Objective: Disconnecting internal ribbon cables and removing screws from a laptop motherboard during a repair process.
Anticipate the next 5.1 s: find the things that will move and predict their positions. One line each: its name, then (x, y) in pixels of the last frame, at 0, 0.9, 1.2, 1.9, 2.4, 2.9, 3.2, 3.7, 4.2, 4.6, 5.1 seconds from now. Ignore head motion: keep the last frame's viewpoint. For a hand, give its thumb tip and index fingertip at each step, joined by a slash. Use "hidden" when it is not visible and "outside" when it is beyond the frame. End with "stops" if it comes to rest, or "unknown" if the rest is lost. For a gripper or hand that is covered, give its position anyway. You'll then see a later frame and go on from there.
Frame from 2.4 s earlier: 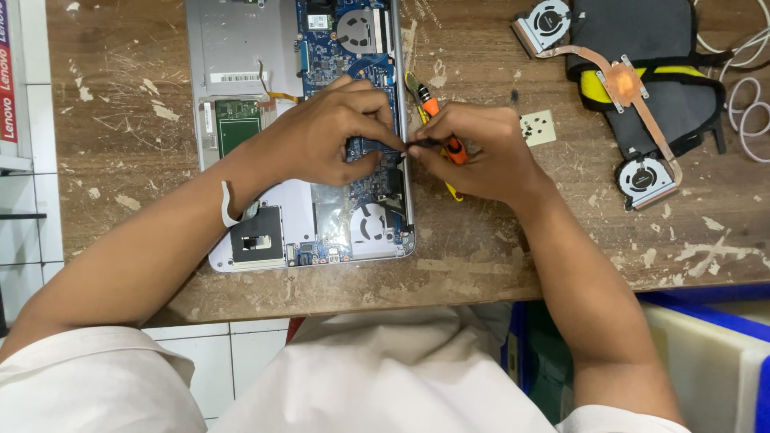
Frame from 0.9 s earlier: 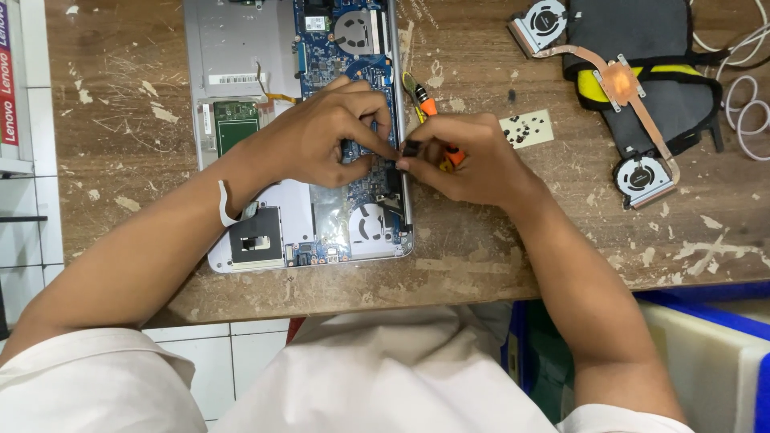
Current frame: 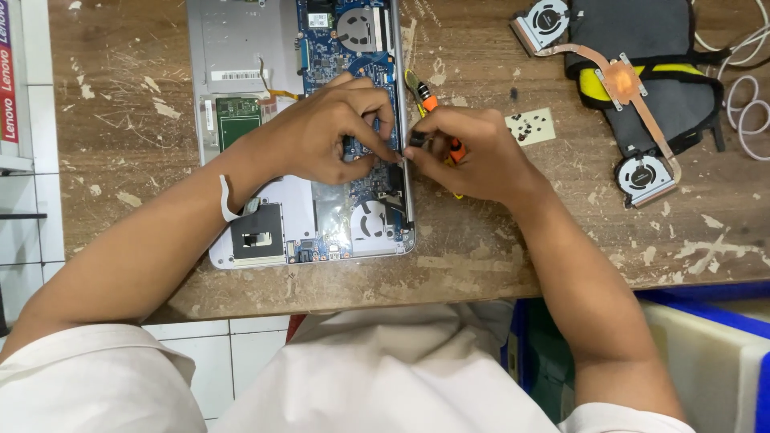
small black pry tool: (417, 140) (420, 129) (412, 132) (424, 118) (422, 124) (415, 130) (419, 123) (419, 130) (421, 142) (422, 150) (411, 163)
right hand: (407, 153)/(413, 147) (409, 142)/(420, 134) (402, 149)/(407, 137) (412, 132)/(421, 127) (409, 139)/(419, 131) (407, 147)/(412, 139) (410, 141)/(416, 137) (407, 151)/(411, 143) (407, 161)/(414, 152) (406, 166)/(429, 161) (396, 181)/(409, 174)

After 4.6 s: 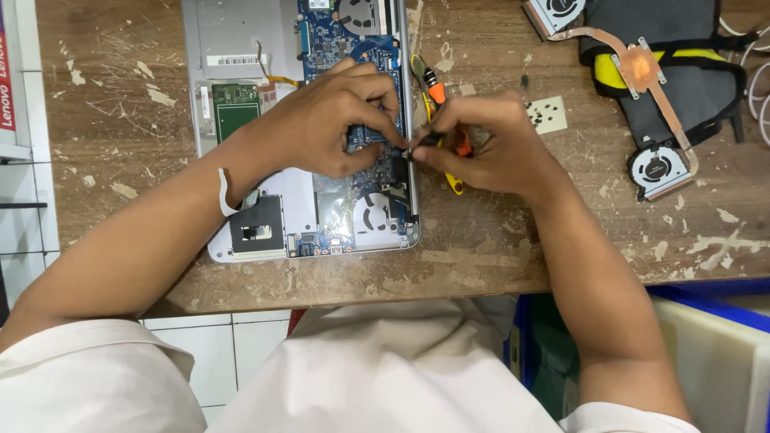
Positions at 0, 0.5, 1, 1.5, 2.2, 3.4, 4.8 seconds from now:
small black pry tool: (428, 141) (416, 155) (416, 141) (441, 122) (435, 119) (425, 117) (433, 104)
left hand: (380, 149)/(406, 148) (383, 152)/(402, 149) (382, 150)/(400, 151) (384, 149)/(404, 148) (383, 149)/(403, 150) (383, 149)/(406, 152) (381, 129)/(403, 119)
right hand: (412, 157)/(435, 152) (400, 173)/(414, 166) (402, 161)/(413, 151) (418, 131)/(436, 126) (414, 129)/(436, 127) (413, 136)/(423, 131) (418, 120)/(432, 115)

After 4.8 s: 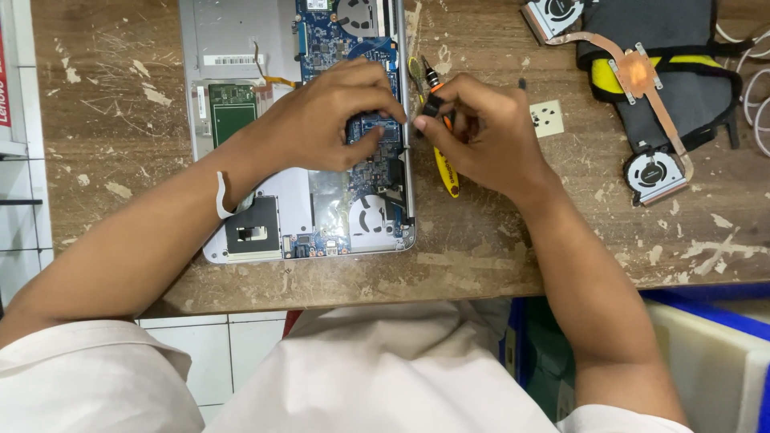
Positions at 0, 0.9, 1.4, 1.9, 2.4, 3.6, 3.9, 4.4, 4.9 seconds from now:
small black pry tool: (431, 107) (430, 108) (424, 114) (422, 120) (420, 126) (411, 155) (417, 156) (409, 188) (405, 189)
left hand: (379, 131)/(401, 121) (376, 85)/(397, 55) (385, 130)/(393, 131) (381, 147)/(399, 154) (384, 144)/(398, 152) (387, 158)/(397, 149) (381, 144)/(393, 140) (380, 144)/(384, 141) (382, 152)/(384, 139)
right hand: (415, 123)/(430, 118) (418, 122)/(431, 115) (411, 131)/(421, 122) (408, 136)/(420, 128) (408, 142)/(417, 135) (405, 168)/(408, 153) (406, 165)/(398, 155) (384, 193)/(386, 191) (391, 187)/(394, 184)

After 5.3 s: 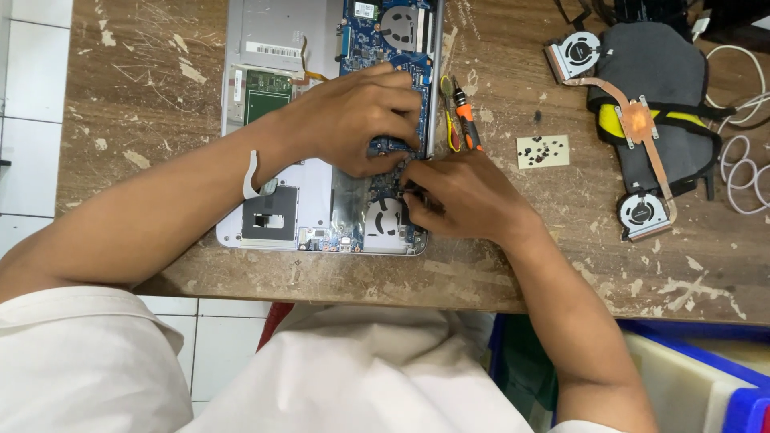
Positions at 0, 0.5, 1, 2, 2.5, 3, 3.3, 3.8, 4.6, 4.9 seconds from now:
small black pry tool: (422, 196) (419, 194) (420, 189) (428, 168) (423, 170) (423, 170) (423, 169) (438, 154) (425, 172) (422, 171)
opened silver laptop with blue motherboard: (327, 109) (327, 109) (329, 110) (328, 87) stops
left hand: (407, 158)/(412, 147) (408, 168)/(413, 152) (387, 212)/(407, 155) (388, 185)/(421, 127) (386, 185)/(417, 127) (391, 174)/(418, 128) (395, 175)/(418, 129) (395, 175)/(421, 126) (388, 159)/(418, 127) (388, 159)/(417, 128)
right hand: (411, 194)/(414, 189) (406, 199)/(399, 195) (410, 195)/(404, 192) (414, 168)/(409, 163) (413, 168)/(425, 171) (412, 169)/(418, 165) (411, 166)/(417, 162) (430, 156)/(443, 167) (404, 163)/(432, 179) (410, 167)/(427, 175)

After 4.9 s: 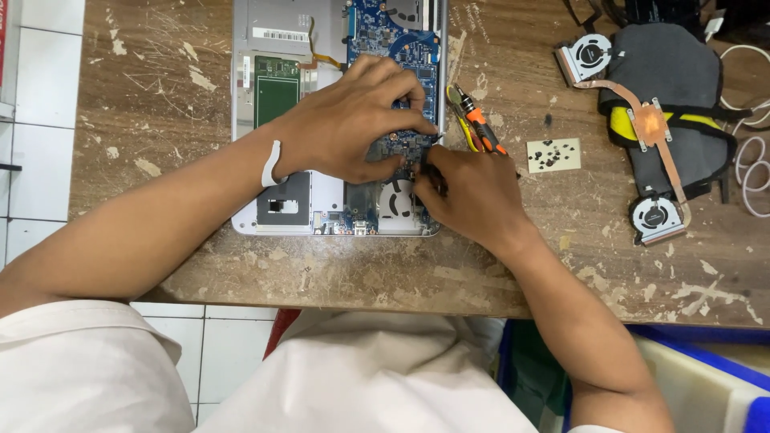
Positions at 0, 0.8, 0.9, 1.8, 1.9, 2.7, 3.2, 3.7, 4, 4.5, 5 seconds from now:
small black pry tool: (433, 176) (434, 166) (434, 168) (422, 173) (424, 171) (437, 178) (448, 169) stops
left hand: (399, 164)/(428, 133) (408, 180)/(428, 133) (411, 179)/(428, 134) (406, 181)/(429, 131) (406, 181)/(429, 131) (414, 178)/(412, 171) (416, 171)/(414, 177) (418, 175)/(416, 175) (419, 173)/(418, 174) (419, 175)/(423, 176) (423, 177)/(425, 175)
right hand: (421, 172)/(438, 180) (422, 170)/(435, 164) (423, 172)/(420, 155) (417, 173)/(432, 171) (420, 172)/(434, 164) (420, 176)/(427, 170) (420, 186)/(448, 164) (424, 184)/(436, 167) (425, 181)/(437, 169) (436, 180)/(446, 174) (438, 177)/(447, 183)

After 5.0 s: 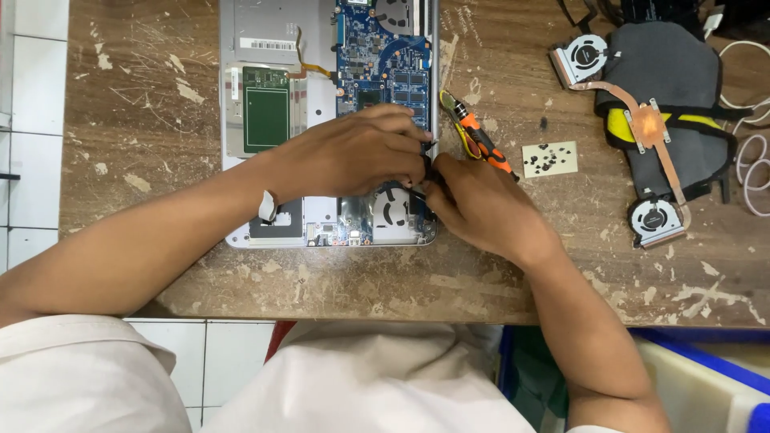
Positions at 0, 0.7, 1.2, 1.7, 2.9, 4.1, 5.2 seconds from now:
small black pry tool: (436, 176) (440, 172) (441, 170) (441, 169) (459, 174) (420, 202) (415, 198)
left hand: (415, 187)/(417, 185) (414, 183)/(411, 181) (395, 179)/(403, 183) (369, 173)/(403, 182) (420, 175)/(423, 179) (397, 134)/(412, 155) (396, 145)/(406, 163)
right hand: (431, 185)/(441, 191) (428, 183)/(433, 190) (434, 185)/(436, 193) (435, 184)/(433, 191) (447, 187)/(444, 196) (410, 195)/(408, 187) (408, 196)/(422, 196)

